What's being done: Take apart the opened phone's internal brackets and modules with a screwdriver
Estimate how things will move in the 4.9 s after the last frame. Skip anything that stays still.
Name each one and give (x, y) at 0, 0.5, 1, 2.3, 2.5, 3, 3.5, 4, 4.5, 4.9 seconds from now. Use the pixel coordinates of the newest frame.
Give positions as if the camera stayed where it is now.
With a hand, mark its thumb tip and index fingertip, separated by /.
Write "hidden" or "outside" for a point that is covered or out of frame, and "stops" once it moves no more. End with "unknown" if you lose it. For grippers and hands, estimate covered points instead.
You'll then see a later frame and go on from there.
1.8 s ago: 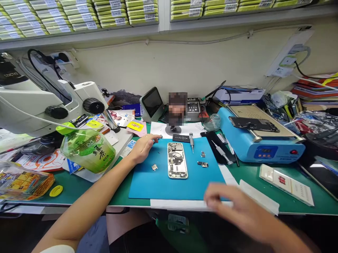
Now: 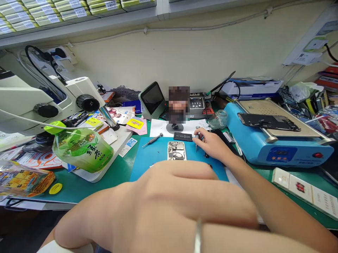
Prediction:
dark gray precision screwdriver: (153, 141) (157, 135) (159, 138) (157, 137) (158, 137) (157, 138) (155, 138) (156, 136) (152, 134) (160, 145)
silver precision screwdriver: (197, 141) (204, 126) (215, 131) (201, 133) (201, 131) (209, 127) (204, 130) (198, 131) (194, 137) (194, 137)
right hand: (192, 137)/(193, 136) (201, 130)/(210, 124) (206, 136)/(210, 129) (196, 136)/(209, 132) (196, 136)/(205, 119) (206, 127)/(212, 112) (203, 131)/(198, 131) (197, 134)/(194, 133) (199, 130)/(195, 129) (190, 144)/(185, 134)

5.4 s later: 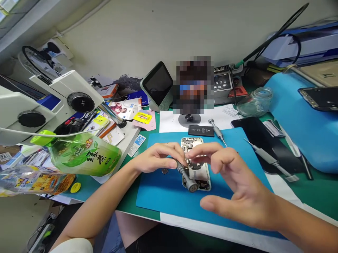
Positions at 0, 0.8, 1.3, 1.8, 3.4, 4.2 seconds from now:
dark gray precision screwdriver: (185, 176) outside (283, 129) (286, 129) outside (234, 149)
left hand: (180, 166)/(187, 166) (211, 164)/(212, 161) (234, 161)/(230, 155) (261, 171)/(248, 164) (150, 131)/(152, 132) (190, 157)/(191, 155)
right hand: (199, 199)/(204, 171) (293, 139)/(289, 128) (264, 133)/(271, 136) (271, 133)/(279, 136) (277, 147)/(272, 143) (222, 150)/(218, 148)

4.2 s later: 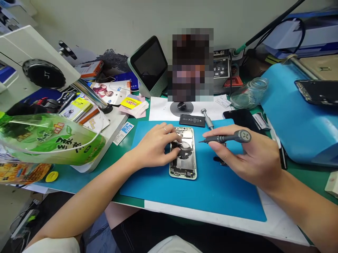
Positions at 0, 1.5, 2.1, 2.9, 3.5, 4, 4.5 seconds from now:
dark gray precision screwdriver: (226, 138) (232, 121) (230, 121) (223, 129) (224, 140) (224, 133) (226, 130)
small black and silver phone bracket: (225, 148) (225, 148) (225, 148) (225, 148) (212, 149) (208, 147) hidden
left hand: (179, 147)/(181, 144) (174, 140)/(175, 141) (174, 141)/(175, 142) (178, 144)/(179, 142) (206, 148)/(204, 147) (208, 147)/(208, 148) (207, 146)/(208, 149)
right hand: (212, 140)/(209, 137) (222, 125)/(234, 130) (220, 126)/(236, 132) (213, 132)/(219, 129) (221, 144)/(220, 145) (223, 135)/(218, 136) (222, 133)/(215, 131)

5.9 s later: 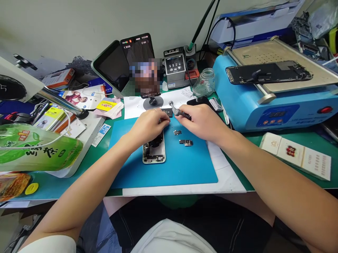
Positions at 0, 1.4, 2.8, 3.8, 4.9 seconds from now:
dark gray precision screwdriver: (183, 115) (182, 116) (181, 116) (175, 130) hidden
small black and silver phone bracket: (177, 132) (177, 132) (156, 139) hidden hidden
left hand: (168, 121)/(169, 124) (169, 123)/(171, 125) (154, 139)/(155, 139) (140, 152)/(143, 150) (136, 148)/(133, 149)
right hand: (178, 116)/(179, 120) (178, 117)/(178, 120) (177, 117)/(176, 120) (171, 131)/(166, 132) unknown

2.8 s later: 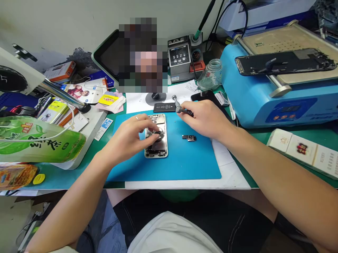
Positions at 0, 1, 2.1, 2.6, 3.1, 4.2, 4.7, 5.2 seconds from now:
dark gray precision screwdriver: (185, 111) (178, 125) hidden (159, 154) (158, 154) (159, 152) (159, 144) (158, 136)
left hand: (156, 134)/(158, 134) (142, 147)/(145, 145) (138, 143)/(135, 144) (139, 143)/(137, 145) (144, 145)/(140, 145) stops
right hand: (181, 112)/(179, 115) (174, 126)/(169, 127) unknown

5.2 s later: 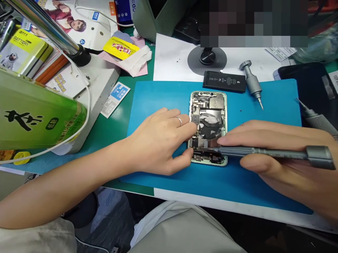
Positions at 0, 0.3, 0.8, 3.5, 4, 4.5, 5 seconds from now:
dark gray precision screwdriver: (267, 153) (255, 149) (252, 150) hidden (222, 182) (220, 183) (219, 179)
right hand: (237, 154)/(216, 141) (223, 151)/(217, 145) (222, 153)/(216, 147) unknown

